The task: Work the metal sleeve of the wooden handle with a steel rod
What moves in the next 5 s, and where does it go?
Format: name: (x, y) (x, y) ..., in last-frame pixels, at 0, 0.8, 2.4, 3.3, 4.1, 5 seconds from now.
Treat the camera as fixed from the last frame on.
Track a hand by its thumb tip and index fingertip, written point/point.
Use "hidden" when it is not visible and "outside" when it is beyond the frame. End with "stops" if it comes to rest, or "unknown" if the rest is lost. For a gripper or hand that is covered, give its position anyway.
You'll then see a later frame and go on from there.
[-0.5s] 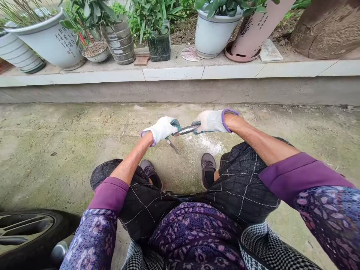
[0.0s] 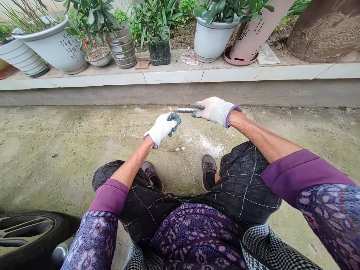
long wooden stick with shiny metal wrapping: (190, 110) (190, 125) (189, 108) (186, 125) (185, 103) (163, 117)
short thin stick with metal wrapping: (176, 150) (170, 150) (176, 145) (166, 141) (165, 137) (163, 135)
left hand: (178, 124)/(179, 122) (176, 128)/(179, 129) (178, 121)/(182, 120) (174, 129)/(177, 130) (173, 113)/(174, 108) (177, 117)/(172, 116)
right hand: (193, 116)/(194, 113) (196, 130)/(197, 129) (194, 115)/(194, 112) (192, 128)/(193, 127) (188, 110)/(186, 112) (169, 123)/(167, 118)

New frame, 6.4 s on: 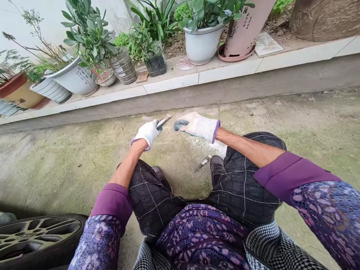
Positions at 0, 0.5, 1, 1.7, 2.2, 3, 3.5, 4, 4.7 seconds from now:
long wooden stick with shiny metal wrapping: (153, 129) (161, 132) (161, 136) (151, 127) (159, 131) (163, 135) (150, 129) (155, 128) (158, 133)
short thin stick with metal wrapping: (202, 164) (189, 144) (180, 160) (186, 150) (180, 148) (191, 158) (179, 149) (185, 149) (188, 152)
left hand: (162, 131)/(160, 128) (169, 132)/(168, 130) (161, 135)/(163, 134) (152, 124)/(153, 123) (163, 131)/(164, 128) (168, 136)/(169, 135) (155, 127)/(156, 126) (165, 128)/(166, 125) (162, 132)/(164, 130)
right hand: (178, 127)/(176, 131) (178, 124)/(174, 127) (178, 132)/(180, 134) (170, 132)/(171, 135) (175, 120)/(173, 123) (179, 124)/(177, 125) (170, 130)/(171, 131) (177, 122)/(175, 125) (175, 119)/(173, 121)

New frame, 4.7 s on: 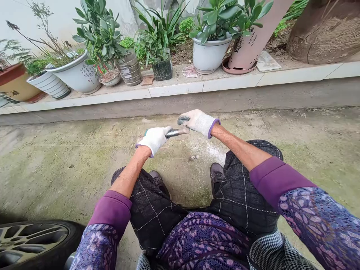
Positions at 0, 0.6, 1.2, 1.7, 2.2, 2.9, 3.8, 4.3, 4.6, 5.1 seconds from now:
long wooden stick with shiny metal wrapping: (163, 136) (163, 139) (161, 131) (158, 137) (168, 142) (165, 141) (158, 129) (155, 129) (156, 130) (166, 140)
short thin stick with metal wrapping: (193, 157) (183, 151) (196, 153) (194, 160) (193, 148) (194, 162) (191, 158) (188, 154) stops
left hand: (167, 136)/(169, 134) (164, 138)/(166, 137) (170, 131)/(170, 129) (162, 136)/(162, 137) (174, 144)/(175, 144) (168, 141)/(169, 141) (170, 122)/(170, 121) (166, 117)/(167, 118) (165, 118)/(164, 119) (176, 144)/(177, 138)
right hand: (182, 123)/(180, 125) (183, 135)/(183, 135) (179, 133)/(178, 134) (187, 130)/(186, 132) (186, 129)/(185, 130) (187, 134)/(187, 135) (183, 135)/(179, 137) (183, 131)/(180, 134) (186, 130)/(183, 131) (183, 129)/(181, 131)

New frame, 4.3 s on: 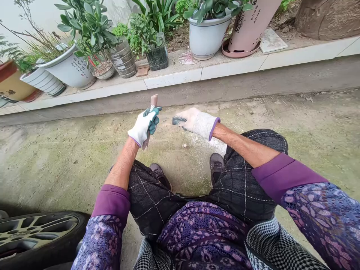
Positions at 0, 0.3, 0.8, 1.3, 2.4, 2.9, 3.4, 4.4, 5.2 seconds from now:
long wooden stick with shiny metal wrapping: (150, 122) (151, 123) (162, 132) (155, 128) (160, 130) (163, 131) (160, 134) (157, 135) (123, 121)
short thin stick with metal wrapping: (184, 146) (184, 147) (187, 147) (185, 154) (190, 143) (187, 142) (187, 152) (192, 151) (189, 141)
left hand: (160, 110)/(161, 110) (159, 110)/(158, 111) (172, 136)/(173, 131) (167, 127)/(165, 123) (168, 131)/(170, 128) (175, 133)/(173, 127) (166, 132)/(168, 131) (165, 132)/(166, 131) (109, 99)/(124, 101)
right hand: (178, 123)/(176, 126) (181, 121)/(178, 123) (178, 120)/(177, 123) (174, 127)/(175, 131) (178, 127)/(179, 130) (174, 122)/(174, 122) (179, 131)/(178, 132) (180, 128)/(180, 130) (186, 120)/(183, 121)

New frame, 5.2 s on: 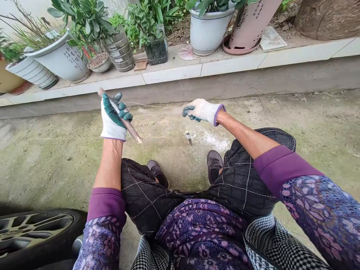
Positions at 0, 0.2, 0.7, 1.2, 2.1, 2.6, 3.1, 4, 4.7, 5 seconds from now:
long wooden stick with shiny metal wrapping: (120, 116) (108, 118) (87, 130) (108, 128) (150, 123) (164, 128) (166, 131) (160, 130) (153, 123) (159, 120)
short thin stick with metal wrapping: (188, 138) (196, 138) (221, 124) (238, 129) hidden hidden hidden hidden hidden hidden
left hand: (105, 93)/(122, 95) (88, 102)/(103, 99) (70, 115)/(83, 121) unknown
right hand: (185, 117)/(182, 118) (193, 113)/(191, 114) (240, 99)/(238, 101) (220, 99)/(213, 96) (173, 116)/(172, 117) (177, 112)/(176, 115) (176, 116)/(175, 118) unknown

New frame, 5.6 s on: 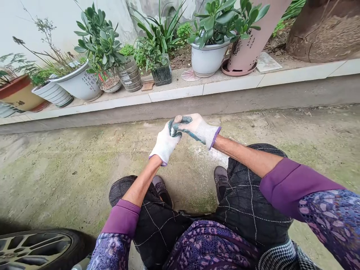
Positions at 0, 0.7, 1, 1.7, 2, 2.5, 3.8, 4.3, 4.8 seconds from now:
long wooden stick with shiny metal wrapping: (171, 133) (161, 130) (141, 136) (145, 131) (154, 142) (161, 133) (173, 143) (159, 134) hidden
short thin stick with metal wrapping: hidden hidden hidden (220, 150) hidden hidden (217, 155) (209, 162) (213, 155)
left hand: (182, 134)/(178, 126) (173, 129)/(172, 131) (147, 138)/(147, 137) (148, 132)/(148, 129) (154, 142)/(156, 141) (164, 133)/(165, 129) (174, 143)/(176, 141) (165, 133)/(162, 132) unknown
right hand: (171, 126)/(176, 125) (183, 126)/(180, 129) (183, 139)/(180, 143) (181, 160)/(182, 164) (174, 145)/(173, 149) (177, 135)/(176, 139) (190, 121)/(189, 122) (182, 146)/(182, 146) (188, 125)/(187, 128)

